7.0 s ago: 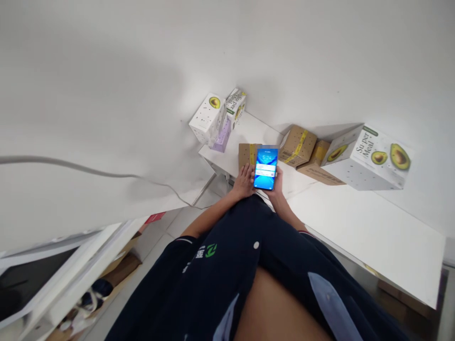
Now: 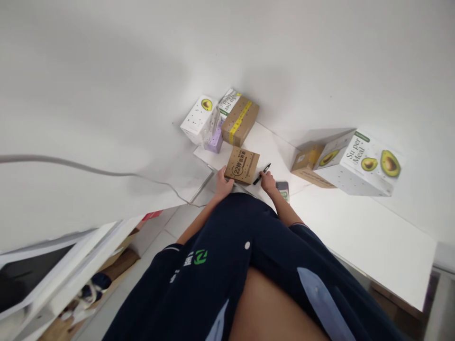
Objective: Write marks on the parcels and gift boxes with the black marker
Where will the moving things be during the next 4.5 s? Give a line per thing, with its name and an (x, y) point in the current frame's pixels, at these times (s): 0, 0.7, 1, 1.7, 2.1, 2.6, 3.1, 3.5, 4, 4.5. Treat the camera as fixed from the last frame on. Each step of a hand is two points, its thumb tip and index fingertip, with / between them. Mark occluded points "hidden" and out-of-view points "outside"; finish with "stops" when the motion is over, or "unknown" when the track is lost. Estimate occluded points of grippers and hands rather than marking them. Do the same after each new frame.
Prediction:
black marker: (262, 174) (285, 160) (278, 161) (261, 162) (260, 161) (256, 160) (257, 160) (269, 159) (264, 169) (265, 164)
left hand: (230, 180)/(226, 166) (243, 183)/(243, 170) (253, 185)/(253, 171) (248, 184)/(251, 166) stops
right hand: (265, 180)/(260, 173) (284, 156)/(285, 159) unknown

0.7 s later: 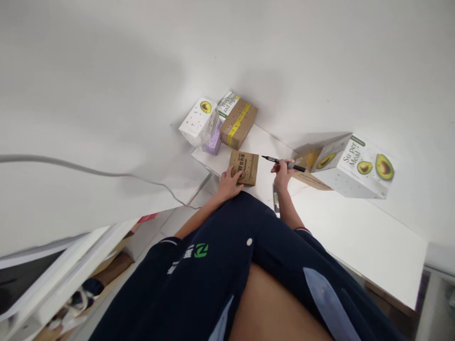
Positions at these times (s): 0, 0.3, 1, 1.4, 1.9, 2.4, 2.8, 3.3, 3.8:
black marker: (284, 163) (277, 164) (259, 165) (259, 164) (255, 163) (256, 163) (268, 162) (263, 172) (264, 167)
left hand: (241, 185)/(241, 172) (251, 187)/(251, 173) (247, 186)/(249, 168) stops

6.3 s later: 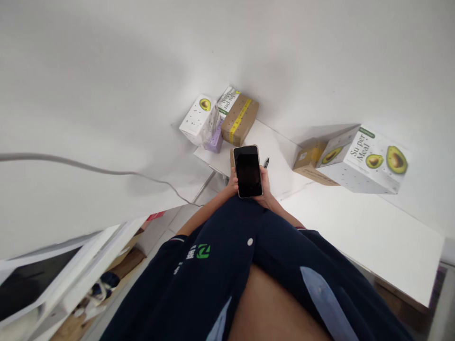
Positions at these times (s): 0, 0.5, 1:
smartphone: (248, 171) (249, 170) (266, 168)
right hand: (257, 163)/(235, 165) (259, 163)/(238, 164) (274, 162)/(261, 160)

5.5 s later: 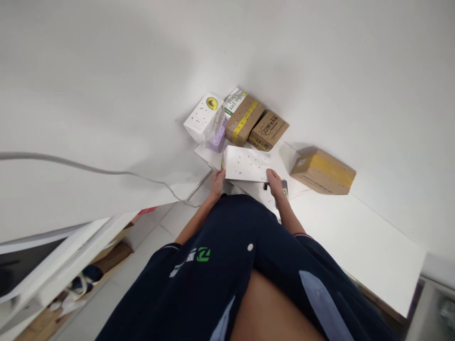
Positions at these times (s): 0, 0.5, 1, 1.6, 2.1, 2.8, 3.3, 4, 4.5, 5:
black marker: (266, 185) (266, 185) (266, 185) (266, 185) (266, 185) (266, 185) (266, 185) (267, 173) (281, 164) (247, 171)
left hand: (223, 170)/(225, 172) (231, 174)/(230, 169) (233, 172)/(232, 167) (222, 170)/(223, 164) (223, 176)/(222, 167) (234, 179)/(223, 162) (232, 183)/(230, 174) (233, 179)/(232, 173) (234, 179)/(233, 171) (237, 179)/(235, 171)
right hand: (267, 169)/(264, 170) (259, 172)/(256, 178) (258, 171)/(253, 174) (257, 166)/(256, 167) (259, 169)/(258, 165) (261, 180)/(262, 176) (260, 185)/(259, 183) (264, 180)/(264, 176) (277, 165)/(279, 157) (240, 168)/(240, 164)

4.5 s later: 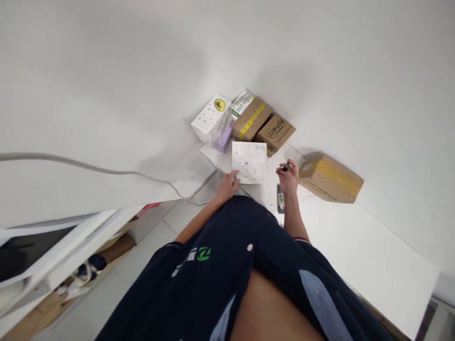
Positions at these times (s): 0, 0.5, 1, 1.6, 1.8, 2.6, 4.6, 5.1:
black marker: (286, 168) (252, 172) (253, 174) (254, 172) (272, 173) (264, 185) (264, 185) hidden
smartphone: (281, 199) (281, 199) (281, 199) (281, 199) (281, 199) (281, 199) (242, 184) (245, 183)
right hand: (282, 169)/(285, 161) (245, 170)/(244, 165) (244, 169)/(246, 169) (245, 167)/(248, 169) (265, 165)/(265, 166) (273, 183)/(275, 172) (249, 176)/(237, 179) (253, 174)/(240, 177)

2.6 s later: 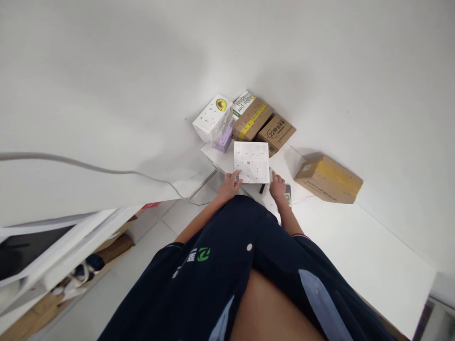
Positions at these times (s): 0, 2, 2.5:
smartphone: (287, 196) (242, 183) (246, 183)
right hand: (273, 184)/(274, 173) (249, 176)/(237, 180) (253, 174)/(240, 177)

